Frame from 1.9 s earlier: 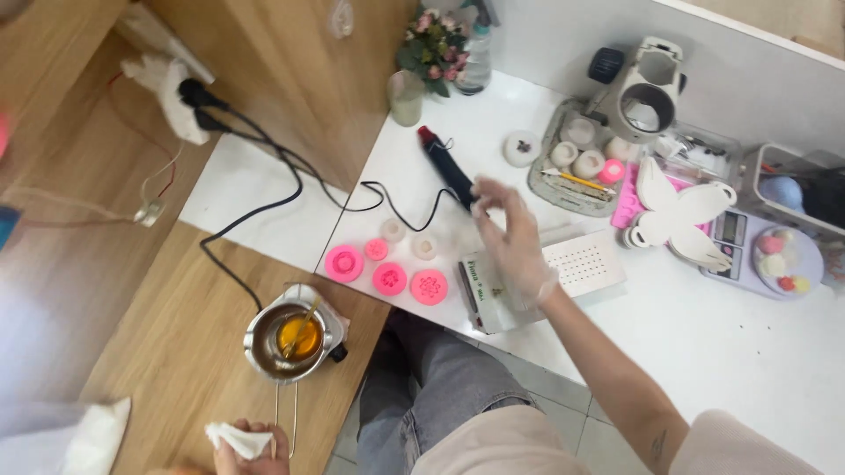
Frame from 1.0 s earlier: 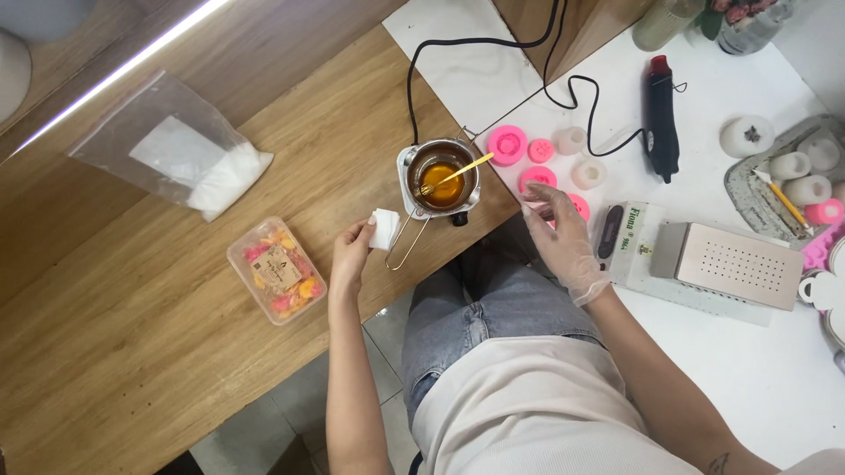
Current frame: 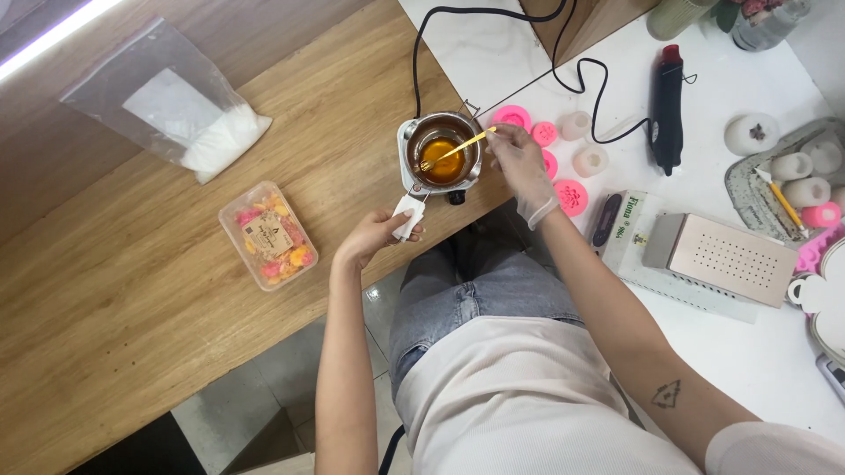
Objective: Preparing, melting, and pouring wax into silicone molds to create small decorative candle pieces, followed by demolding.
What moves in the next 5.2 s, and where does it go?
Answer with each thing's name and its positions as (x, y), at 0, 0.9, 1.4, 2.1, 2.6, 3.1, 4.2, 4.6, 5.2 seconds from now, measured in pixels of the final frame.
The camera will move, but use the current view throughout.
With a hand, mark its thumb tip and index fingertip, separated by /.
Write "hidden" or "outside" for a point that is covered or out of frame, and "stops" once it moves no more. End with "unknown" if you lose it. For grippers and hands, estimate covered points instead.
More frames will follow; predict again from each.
right hand: (491, 134)/(495, 127) (471, 136)/(462, 146) (475, 132)/(467, 143) (468, 132)/(459, 144) (470, 131)/(461, 143) (467, 127)/(461, 144) (471, 125)/(467, 142) (470, 127)/(464, 145) (480, 122)/(470, 139)

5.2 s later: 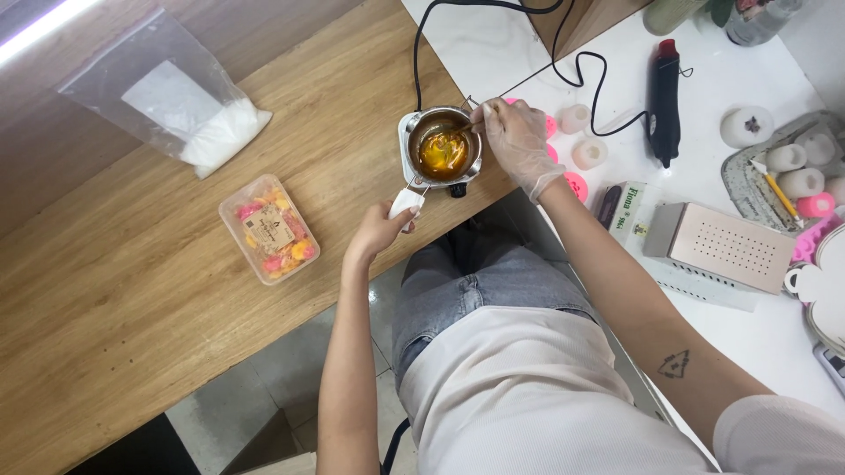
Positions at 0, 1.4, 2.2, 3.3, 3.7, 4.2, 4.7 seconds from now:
gold stirring spoon: (461, 129) (465, 135) (462, 132) (440, 148) (479, 172) stops
right hand: (483, 109)/(472, 127) (470, 105)/(464, 128) (474, 97)/(467, 123) (470, 106)/(460, 123) (515, 149)/(502, 160) (463, 192)/(449, 192) (457, 189)/(460, 191)

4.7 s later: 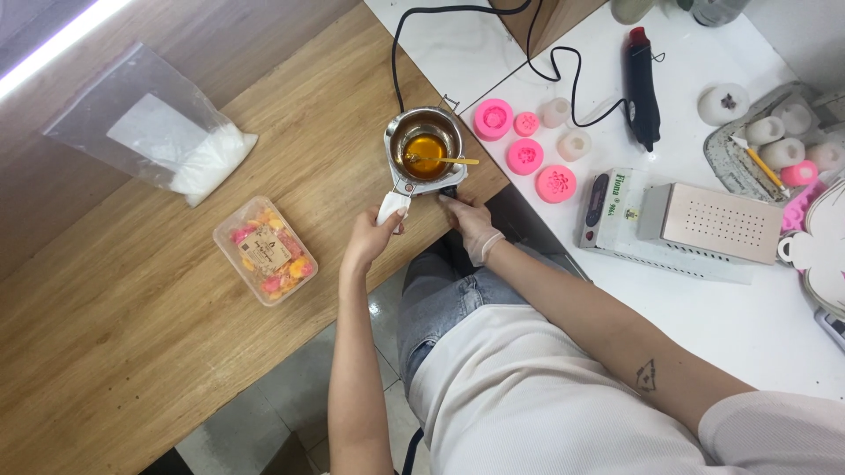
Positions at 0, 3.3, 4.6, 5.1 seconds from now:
steel melting pot with wire handle: (426, 145) (438, 184) (438, 184) (433, 174)
folded white tissue: (393, 207) (378, 317) (387, 226) (399, 225)
gold stirring spoon: (446, 160) (446, 160) (454, 191) (438, 165)
left hand: (402, 209)/(398, 217) (346, 273)/(399, 221) (378, 219)/(385, 225) (389, 220)/(397, 225)
right hand: (442, 196)/(445, 197) (591, 79)/(595, 4) (467, 199)/(477, 181) (450, 154)/(439, 156)

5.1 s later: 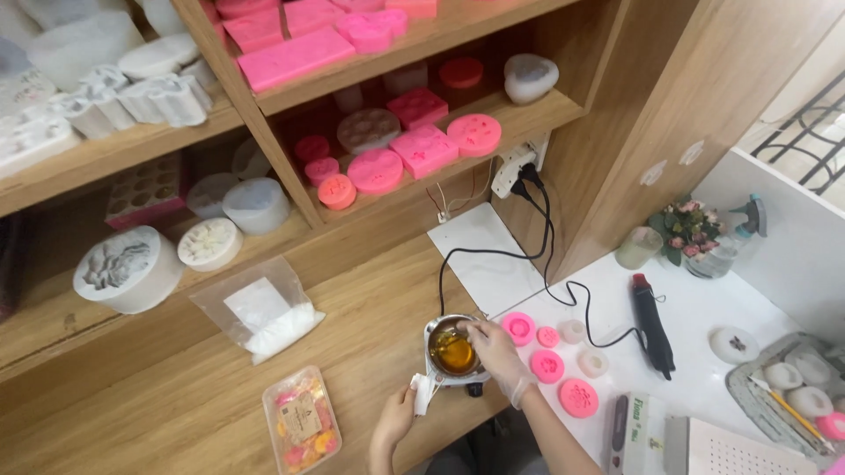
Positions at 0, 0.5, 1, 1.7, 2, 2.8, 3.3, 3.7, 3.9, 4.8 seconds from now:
steel melting pot with wire handle: (456, 347) (447, 338) (443, 331) (445, 331) (450, 329) (478, 317) (482, 314) (491, 310) (494, 311) (504, 307)
gold stirring spoon: (461, 339) (462, 332) (460, 327) (459, 326) (455, 324) (462, 328) (481, 313) stops
large deep pink silicone mold: (518, 329) (518, 329) (518, 329) (518, 329) (518, 329) (518, 329) (518, 329) (513, 305) (512, 306) (691, 373)
left hand: (413, 385)/(419, 392) (426, 394)/(432, 404) (431, 396)/(430, 413) (429, 396)/(427, 405) (428, 395)/(428, 404) (429, 394)/(429, 409) (421, 390)/(421, 402) (424, 389)/(423, 399) (425, 391)/(425, 401) (434, 392)/(441, 406)
right hand: (471, 331)/(462, 332) (479, 318)/(472, 325) (471, 314)/(466, 324) (464, 304)/(460, 318) (464, 304)/(460, 319) (465, 314)/(462, 322) (493, 307)/(496, 298) (506, 327)/(515, 288) (498, 329)/(509, 287) (661, 394)/(710, 356)

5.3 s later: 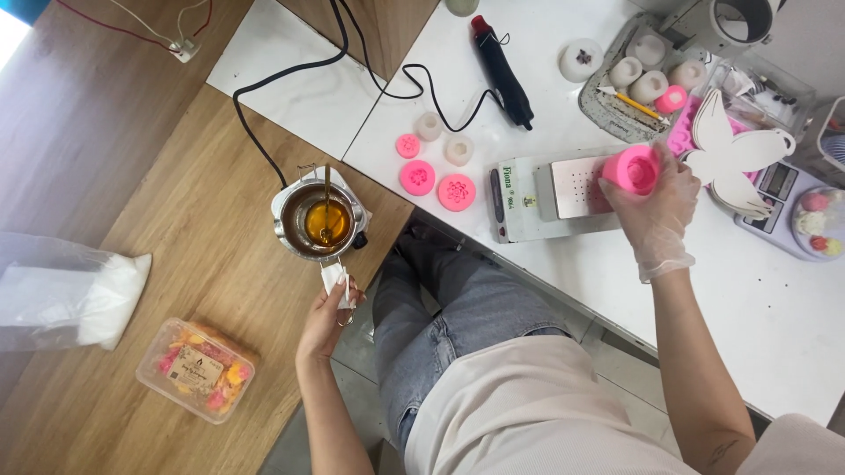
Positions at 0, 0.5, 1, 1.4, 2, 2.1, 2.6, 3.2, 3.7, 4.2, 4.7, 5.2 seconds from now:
steel melting pot with wire handle: (318, 219) (324, 221) (340, 214) (370, 194) (451, 169) (470, 164) (535, 161) (550, 168) (452, 176) (362, 191) (328, 204) (413, 180)
folded white tissue: (335, 282) (345, 282) (362, 277) (389, 274) (457, 256) (472, 251) (531, 245) (542, 248) (462, 261) (391, 276) (361, 287) (426, 266)
large deep pink silicone mold: (632, 170) (651, 183) (665, 204) (654, 195) (630, 184) (621, 183) (627, 181) (607, 186) (651, 168) (637, 168) stops
medium round pink silicone mold: (417, 177) (417, 177) (417, 177) (417, 177) (417, 177) (417, 177) (417, 177) (417, 177) (417, 177) (417, 177) (413, 184) (570, 187)
left hand: (340, 279)/(354, 283) (349, 277)/(364, 280) (366, 274)/(382, 278) (396, 272)/(408, 284) (464, 251)/(474, 269) (480, 247)/(488, 267) (540, 239)/(544, 259) (551, 249)/(555, 268) (471, 256)/(480, 276) (399, 271)/(416, 282) (369, 282)/(386, 291) (435, 262)/(446, 278)
right hand: (601, 186)/(659, 144) (610, 196)/(691, 147) (551, 220)/(576, 178) (609, 195)/(662, 159) (601, 195)/(658, 150) (586, 200)/(645, 152) (607, 200)/(645, 154) (580, 209)/(625, 145) (615, 182)/(689, 139) (434, 205)/(454, 154) (413, 201)/(428, 168) (556, 210)/(589, 175)

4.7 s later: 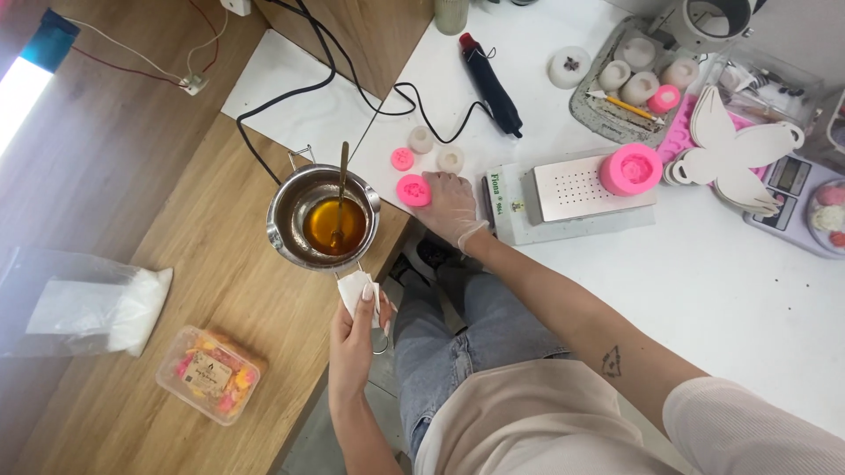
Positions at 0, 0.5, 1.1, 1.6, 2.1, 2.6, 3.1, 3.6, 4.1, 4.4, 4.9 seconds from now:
steel melting pot with wire handle: (323, 216) (403, 189) (519, 165) (540, 156) (577, 133) (620, 123) (631, 118) (623, 120) stops
folded white tissue: (358, 294) (419, 272) (509, 246) (528, 236) (553, 214) (584, 197) (591, 188) (584, 186) stops
gold stirring spoon: (341, 191) (341, 191) (341, 191) (592, 160) (704, 109) (770, 107) (782, 111) (780, 113) stops
medium round pink silicone mold: (413, 190) (564, 187) (586, 177) stops
left hand: (365, 290)/(383, 297) (427, 268)/(440, 283) (521, 249)/(524, 261) (538, 238)/(540, 253) (563, 215)/(556, 233) (591, 201)/(580, 215) (595, 197)/(575, 208) (583, 198)/(568, 206) (582, 197)/(569, 200) stops
right hand: (414, 207)/(426, 174) (551, 210)/(582, 174) (607, 163)/(623, 128) (610, 142)/(601, 134) (715, 99)/(680, 106) (764, 115)/(729, 120) (772, 126)/(738, 127) (768, 128)/(734, 130) (766, 129)/(734, 130) stops

